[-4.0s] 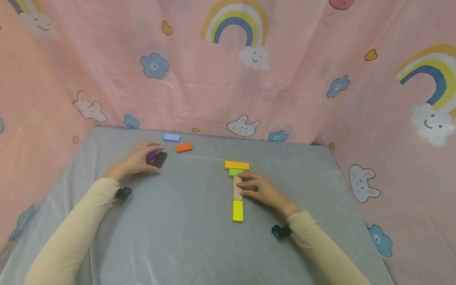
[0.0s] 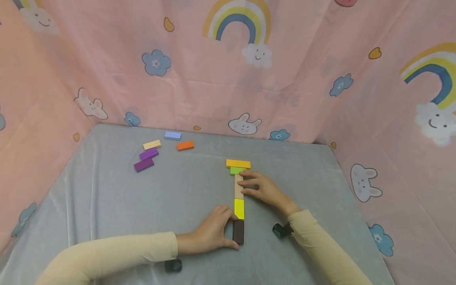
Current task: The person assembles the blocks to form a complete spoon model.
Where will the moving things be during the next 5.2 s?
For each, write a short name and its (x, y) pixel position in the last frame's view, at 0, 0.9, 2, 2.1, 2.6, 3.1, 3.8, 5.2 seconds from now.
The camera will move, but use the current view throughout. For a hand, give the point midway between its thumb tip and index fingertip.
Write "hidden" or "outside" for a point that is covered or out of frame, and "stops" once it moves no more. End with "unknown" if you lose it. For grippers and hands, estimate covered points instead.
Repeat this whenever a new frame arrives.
striped wooden block: (152, 145) (152, 145) (152, 145) (152, 145) (152, 145) (152, 145) (152, 144) (157, 136)
left hand: (245, 233) (246, 231) (224, 194) (214, 182) (169, 146) (158, 140) (159, 145) (164, 138)

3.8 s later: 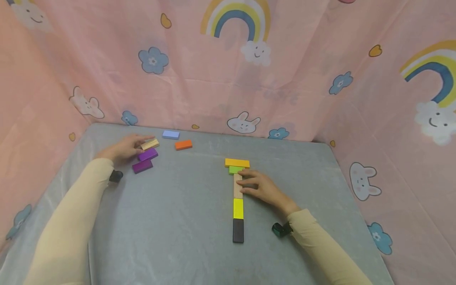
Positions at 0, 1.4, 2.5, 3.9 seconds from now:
striped wooden block: (150, 144) (154, 135) (214, 146) (224, 151)
left hand: (157, 145) (162, 138) (220, 147) (231, 153)

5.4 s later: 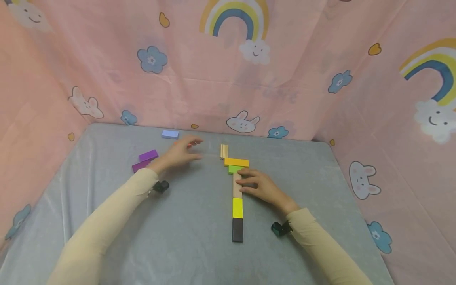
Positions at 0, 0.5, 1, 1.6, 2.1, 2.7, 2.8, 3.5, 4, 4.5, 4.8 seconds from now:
bright purple block: (148, 156) (148, 156) (147, 156) (147, 156) (148, 156) (152, 150) (155, 148) (203, 145) (226, 151) (234, 153) (236, 154)
left hand: (208, 148) (162, 149) (150, 155) (150, 156) (150, 157) (153, 151) (157, 149) (204, 145) (228, 149) (236, 152) (238, 152)

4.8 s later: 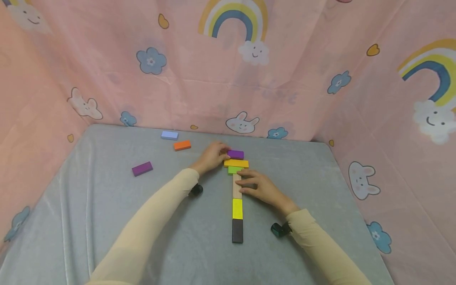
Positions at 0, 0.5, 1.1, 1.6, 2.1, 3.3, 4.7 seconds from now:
left hand: (237, 153) (238, 153) (238, 154) (237, 154) (223, 151) (159, 153) (147, 170)

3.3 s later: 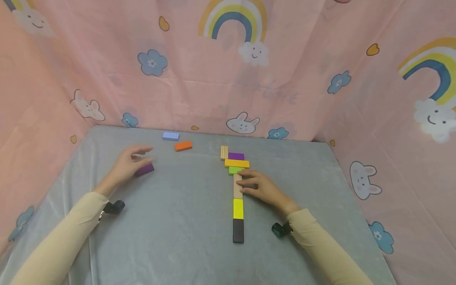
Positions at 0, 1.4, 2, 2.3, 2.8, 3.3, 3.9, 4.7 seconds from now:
dark purple block: (144, 169) (144, 169) (145, 167) (153, 161) (180, 153) (209, 150) (231, 147) (234, 148)
left hand: (160, 154) (149, 171) (150, 168) (157, 163) (183, 154) (213, 151) (235, 147) (239, 148)

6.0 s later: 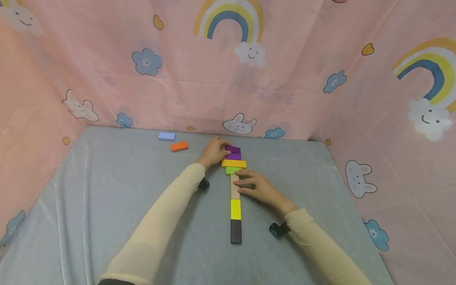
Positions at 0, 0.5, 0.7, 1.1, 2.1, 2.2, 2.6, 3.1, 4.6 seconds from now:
red-orange block: (179, 146) (179, 146) (179, 146) (179, 146) (180, 146) (180, 146) (180, 148) (181, 149) (189, 149)
left hand: (238, 148) (237, 149) (235, 148) (223, 142) (187, 146) (186, 146) (187, 149) (189, 149) (195, 151)

